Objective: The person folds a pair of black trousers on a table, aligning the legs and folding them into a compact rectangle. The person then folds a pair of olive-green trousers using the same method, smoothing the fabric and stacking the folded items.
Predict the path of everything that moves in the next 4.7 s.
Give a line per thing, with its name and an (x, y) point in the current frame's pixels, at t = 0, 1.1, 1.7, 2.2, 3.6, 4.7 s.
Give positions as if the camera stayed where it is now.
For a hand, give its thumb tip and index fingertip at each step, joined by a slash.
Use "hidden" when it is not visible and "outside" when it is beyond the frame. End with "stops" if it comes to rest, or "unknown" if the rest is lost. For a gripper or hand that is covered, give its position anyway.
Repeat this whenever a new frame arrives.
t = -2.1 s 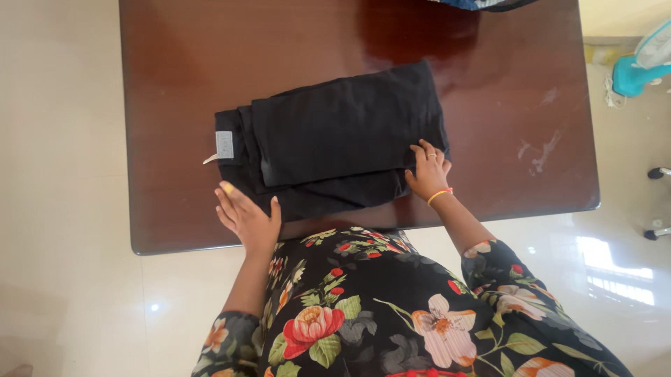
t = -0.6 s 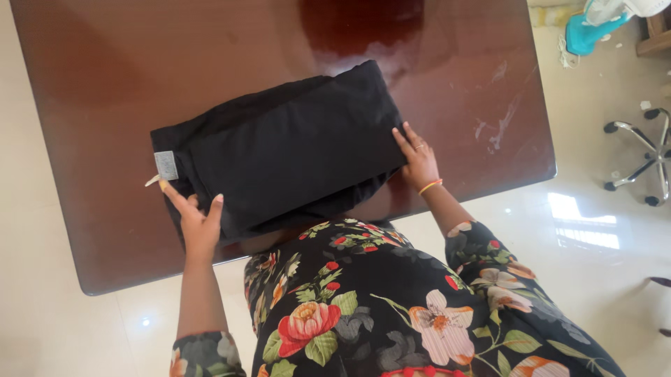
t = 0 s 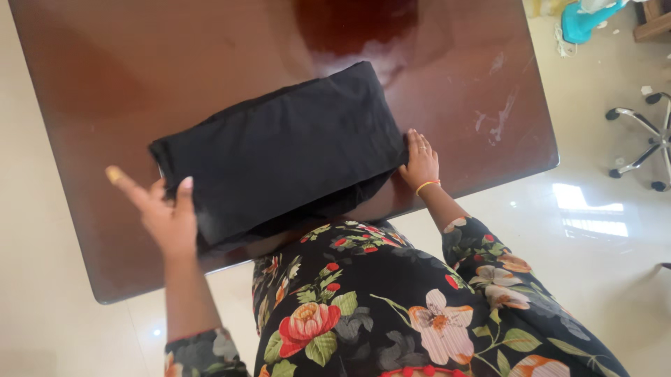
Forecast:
black trousers: (281, 155) (327, 149) (305, 144) stops
left hand: (189, 185)/(110, 176) (233, 198)/(176, 191) (289, 173)/(259, 147) (286, 177)/(248, 156) (274, 153)/(246, 126) (268, 156)/(230, 128)
right hand: (404, 165)/(412, 129) (446, 144)/(466, 115) (290, 177)/(271, 154) (318, 167)/(321, 132) (270, 153)/(253, 122) (353, 102)/(358, 71)

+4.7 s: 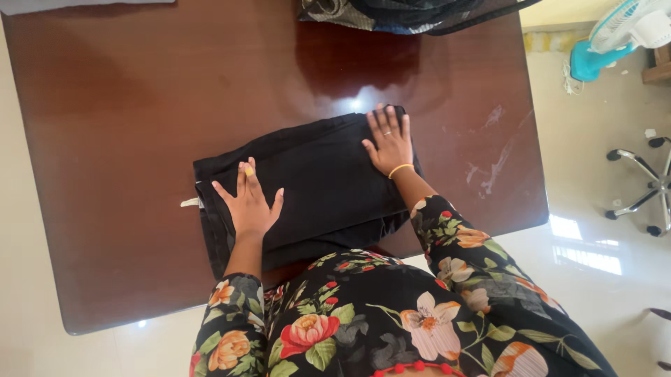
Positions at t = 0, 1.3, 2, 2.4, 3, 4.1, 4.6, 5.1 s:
black trousers: (306, 188) (306, 188) (306, 188) (316, 181) (318, 151) (319, 101) (325, 122) (314, 120)
left hand: (280, 190)/(246, 163) (284, 229)/(255, 207) (282, 229)/(255, 206) (302, 237)/(254, 196) (266, 199)/(265, 130) (293, 192)/(272, 155) (251, 189)/(247, 159) (243, 174)/(246, 130)
right hand: (364, 141)/(370, 113) (302, 238)/(293, 209) (389, 184)/(396, 159) (391, 167)/(399, 146) (384, 222)/(401, 205) (376, 177)/(389, 148) (373, 203)/(374, 186) (370, 161)/(347, 140)

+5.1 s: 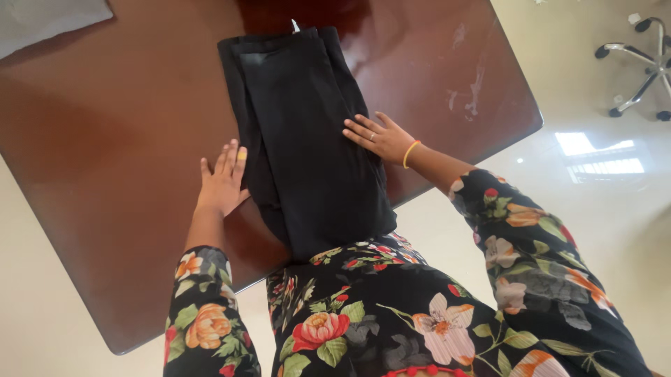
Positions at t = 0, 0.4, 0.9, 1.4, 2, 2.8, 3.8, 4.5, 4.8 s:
black trousers: (307, 141) (307, 144) (300, 150) (302, 152) (302, 148) (290, 101) (300, 151) (294, 160) (294, 163)
left hand: (250, 191)/(241, 147) (248, 171)/(273, 145) (255, 196)/(266, 158) (257, 192)/(264, 155) (259, 194)/(246, 143) (258, 164)/(205, 145) (270, 225)/(224, 215) (243, 232)/(189, 229) (245, 237)/(195, 230)
right hand: (374, 146)/(346, 131) (373, 144)/(341, 146) (378, 172)/(345, 148) (371, 172)/(343, 172) (365, 179)/(347, 166) (346, 124)/(362, 107) (373, 183)/(380, 175) (373, 184)/(377, 182) (374, 190)/(381, 184)

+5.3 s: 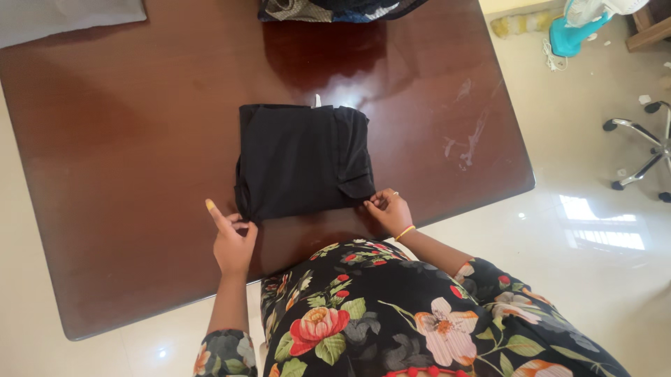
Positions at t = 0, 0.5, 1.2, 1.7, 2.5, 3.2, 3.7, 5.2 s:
black trousers: (304, 160) (304, 161) (305, 164) (306, 163) (310, 167) (311, 178) (312, 177) (304, 183)
left hand: (251, 223)/(205, 201) (241, 225)/(196, 205) (241, 218)/(196, 198) (238, 215)/(188, 203) (248, 234)/(203, 213) (253, 152)/(206, 135) (251, 140)/(202, 136) (309, 183)/(280, 148)
right hand: (366, 202)/(375, 203) (373, 204)/(378, 204) (376, 204)/(380, 203) (378, 204)/(380, 205) (383, 205)/(389, 202) (353, 123)/(363, 112) (355, 127)/(354, 110) (313, 175)/(314, 136)

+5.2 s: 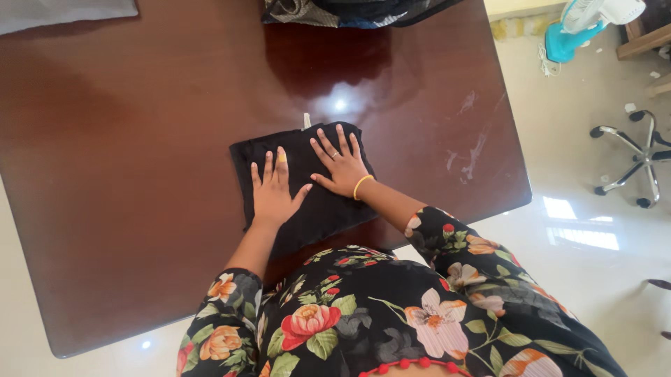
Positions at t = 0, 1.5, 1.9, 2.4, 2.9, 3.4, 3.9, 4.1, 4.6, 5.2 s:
black trousers: (304, 186) (324, 186) (317, 182) (317, 182) (317, 182) (319, 182) (308, 174) (299, 179) (263, 190) (256, 183)
left hand: (309, 186)/(280, 152) (314, 210)/(268, 176) (322, 184)/(297, 147) (320, 186)/(299, 151) (315, 185)/(292, 151) (316, 184)/(295, 150) (305, 176)/(272, 151) (296, 180)/(253, 167) (259, 191)/(206, 209) (268, 206)/(218, 210)
right hand: (313, 178)/(314, 140) (349, 157)/(348, 131) (324, 168)/(330, 134) (324, 171)/(331, 137) (332, 211)/(338, 175) (336, 224)/(335, 189) (340, 193)/(341, 157) (345, 181)/(351, 151) (333, 239)/(311, 212) (318, 228)/(304, 191)

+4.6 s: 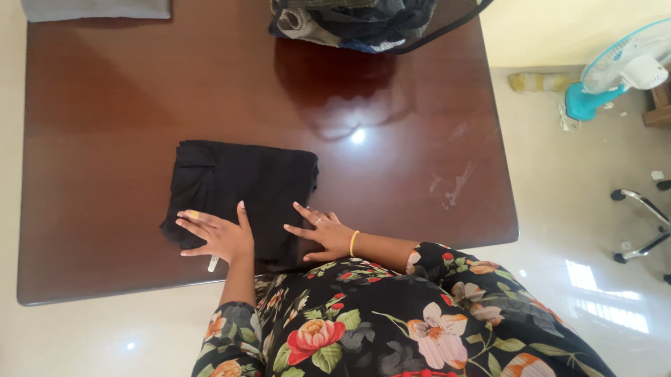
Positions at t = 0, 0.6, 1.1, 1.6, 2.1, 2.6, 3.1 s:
black trousers: (241, 201) (234, 194) (206, 152) (169, 96) (137, 49) (134, 44) (118, 37)
left hand: (242, 202)/(186, 212) (249, 217)/(197, 214) (240, 195)/(189, 180) (209, 149)/(154, 126) (190, 114)/(134, 90) (186, 111)/(132, 89) (202, 162)/(153, 144)
right hand: (307, 259)/(289, 229) (294, 246)/(287, 208) (281, 204)/(266, 168) (252, 159)/(236, 118) (234, 126)/(215, 85) (230, 125)/(221, 82) (274, 160)/(273, 129)

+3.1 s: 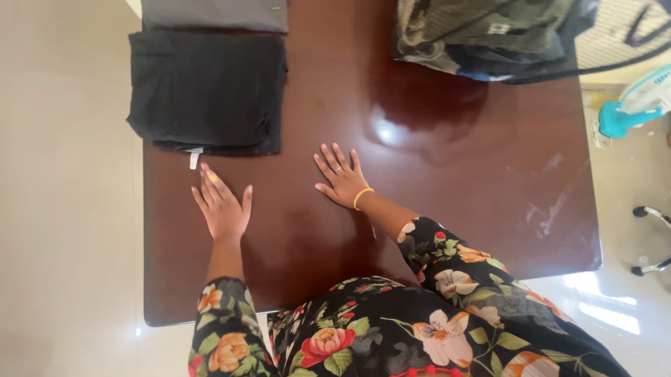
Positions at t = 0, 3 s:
left hand: (250, 187)/(206, 169) (376, 221)/(366, 187)

